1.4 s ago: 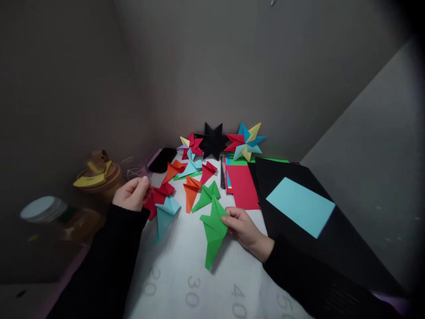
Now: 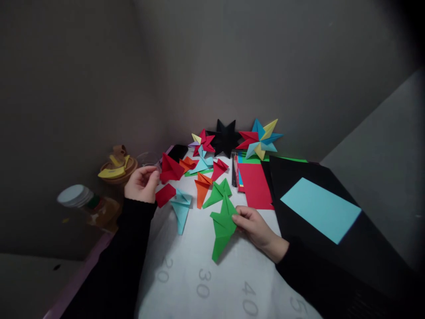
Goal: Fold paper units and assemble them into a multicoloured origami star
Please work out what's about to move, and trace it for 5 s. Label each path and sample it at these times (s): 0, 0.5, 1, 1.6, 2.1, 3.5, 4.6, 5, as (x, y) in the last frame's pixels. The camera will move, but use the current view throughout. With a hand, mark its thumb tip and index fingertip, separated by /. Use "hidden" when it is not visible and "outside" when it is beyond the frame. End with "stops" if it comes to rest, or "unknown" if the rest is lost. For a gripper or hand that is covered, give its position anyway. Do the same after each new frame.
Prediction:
green folded paper unit: (224, 225) (227, 228) (234, 210) (239, 198) (235, 202) (227, 213) (228, 216) (230, 213)
red folded paper unit: (170, 169) (219, 219) (198, 198) (211, 208) (212, 209) (216, 232) (226, 240) (229, 237)
left hand: (162, 173)/(158, 171) (216, 213)/(208, 198) (201, 199)/(193, 192) (211, 208)/(208, 200) (210, 210)/(209, 207) (226, 220)/(220, 218) (215, 217)/(210, 222) (214, 227)/(217, 214)
right hand: (232, 216)/(239, 225) (234, 223)/(232, 226) (243, 202)/(246, 210) (244, 203)/(243, 204) (241, 206)/(240, 216) (225, 223)/(228, 228) (229, 225)/(232, 229) (231, 220)/(233, 223)

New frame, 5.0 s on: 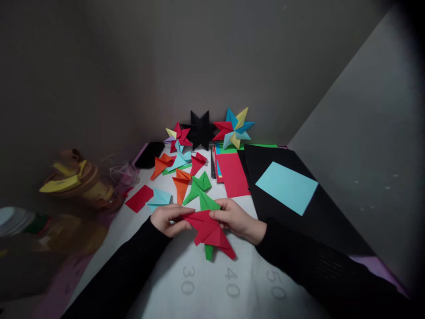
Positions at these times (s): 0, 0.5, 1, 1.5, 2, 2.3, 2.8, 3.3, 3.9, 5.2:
green folded paper unit: (209, 206) (209, 208) (208, 210) (206, 214) (201, 211) (200, 210) (201, 207) (202, 206) (207, 199) (204, 203)
red folded paper unit: (209, 230) (208, 233) (206, 235) (207, 242) (201, 238) (201, 237) (200, 232) (199, 231) (198, 218) (194, 223)
left hand: (192, 224)/(195, 210) (192, 223)/(196, 213) (190, 219)/(193, 218) (199, 222)/(197, 222) (192, 215)/(190, 222) (193, 215)/(189, 222) (191, 210)/(190, 212) (190, 207)/(188, 208) (202, 213)/(202, 213) (187, 200)/(182, 206)
right hand: (209, 214)/(212, 216) (208, 217)/(212, 222) (206, 219)/(211, 224) (204, 224)/(209, 227) (205, 220)/(212, 229) (205, 223)/(211, 230) (207, 217)/(213, 226) (206, 219)/(210, 226) (207, 205)/(211, 215) (206, 210)/(215, 220)

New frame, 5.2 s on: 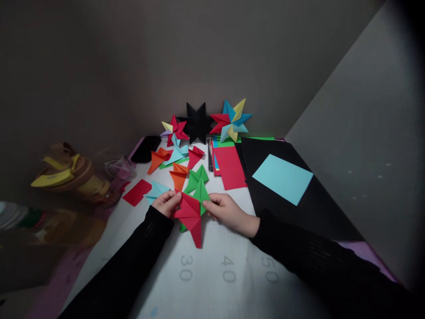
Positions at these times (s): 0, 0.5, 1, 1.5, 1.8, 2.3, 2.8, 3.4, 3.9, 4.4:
green folded paper unit: (201, 196) (201, 198) (207, 196) (210, 198) (206, 204) (205, 206) (195, 201) (201, 201) (200, 203) (204, 203)
red folded paper unit: (191, 215) (190, 215) (194, 212) (199, 216) (201, 229) (203, 232) (200, 225) (201, 226) (194, 225) (196, 226)
left hand: (183, 193)/(179, 199) (184, 193)/(179, 199) (199, 206)/(197, 200) (195, 205)/(192, 196) (197, 210)/(192, 207) (199, 218)/(196, 209) (195, 209)/(187, 212) (192, 210)/(190, 206) (183, 204)/(180, 204) (188, 207)/(183, 194)
right hand: (203, 203)/(211, 212) (199, 210)/(203, 214) (202, 208)/(200, 208) (204, 206)/(203, 207) (203, 213)/(205, 215) (202, 213)/(207, 218) (200, 214)/(207, 216) (201, 210)/(202, 213) (199, 214)/(205, 218) (202, 216)/(203, 218)

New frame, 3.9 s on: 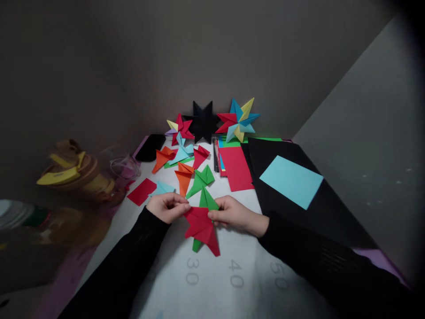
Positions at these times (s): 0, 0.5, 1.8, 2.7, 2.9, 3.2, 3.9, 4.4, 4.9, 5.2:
green folded paper unit: (208, 204) (212, 204) (208, 199) (205, 202) (206, 201) (205, 197) (205, 199) (203, 200) (204, 216) (203, 224)
red folded paper unit: (202, 227) (204, 228) (205, 217) (205, 220) (204, 219) (206, 215) (207, 217) (208, 220) (211, 238) (212, 246)
left hand: (190, 205)/(187, 205) (196, 209)/(190, 194) (191, 207)/(191, 201) (188, 207)/(192, 210) (188, 206)/(191, 212) (189, 209)/(191, 214) (196, 209)/(197, 204) (195, 210)/(203, 208) (198, 228)/(202, 226) (198, 231)/(198, 234)
right hand: (207, 215)/(212, 220) (210, 218)/(210, 220) (210, 213)/(209, 214) (211, 213)/(218, 216) (213, 214)/(218, 217) (212, 210)/(219, 214) (212, 211)/(219, 215) (211, 213)/(219, 217) (219, 230)/(221, 230) (219, 237)/(222, 237)

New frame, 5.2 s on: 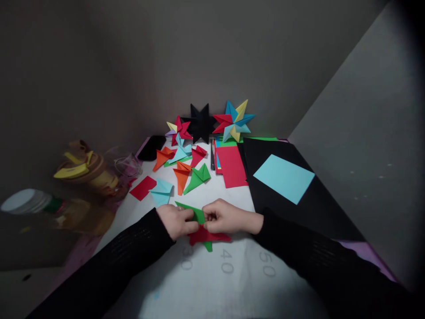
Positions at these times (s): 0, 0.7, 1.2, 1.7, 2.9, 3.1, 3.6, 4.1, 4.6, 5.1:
green folded paper unit: (197, 215) (195, 206) (200, 196) (200, 199) (194, 197) (193, 197) (195, 199) (198, 195) (196, 197) (199, 202)
red folded paper unit: (205, 235) (200, 225) (194, 210) (193, 211) (193, 214) (194, 215) (197, 218) (200, 214) (202, 217) (203, 224)
left hand: (192, 222)/(193, 225) (184, 229)/(186, 218) (177, 202)/(174, 200) (183, 211)/(188, 202) (178, 206)/(183, 204) (179, 207)/(184, 203) (181, 203)/(184, 207) (179, 202)/(180, 207) (187, 208)/(189, 207) (187, 207)/(190, 211)
right hand: (211, 227)/(213, 226) (208, 218)/(211, 219) (203, 210)/(206, 212) (206, 210)/(213, 214) (203, 210)/(206, 213) (203, 209)/(202, 210) (202, 205)/(205, 210) (205, 199)/(209, 203) (203, 201)/(209, 205) (200, 210)/(198, 206)

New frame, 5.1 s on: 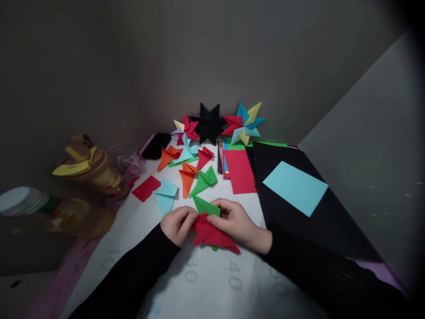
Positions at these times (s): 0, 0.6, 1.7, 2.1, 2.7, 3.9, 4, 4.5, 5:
green folded paper unit: (207, 209) (207, 213) (212, 199) (215, 202) (214, 216) (215, 216) (215, 217) (215, 220) (212, 205)
red folded paper unit: (211, 233) (210, 237) (197, 213) (200, 220) (208, 239) (204, 229) (205, 233) (204, 238) (194, 215)
left hand: (194, 213)/(197, 217) (200, 218)/(199, 226) (199, 214)/(200, 207) (200, 225)/(205, 218) (197, 231)/(208, 220) (198, 229)/(205, 219) (199, 230)/(205, 219) (203, 231)/(207, 221) (198, 220)/(199, 216)
right hand: (208, 218)/(206, 213) (209, 216)/(207, 206) (216, 210)/(215, 204) (214, 215)/(213, 212) (219, 219)/(215, 226) (219, 220)/(213, 222) (221, 222)/(213, 226) (220, 236)/(211, 236) (217, 239)/(229, 201)

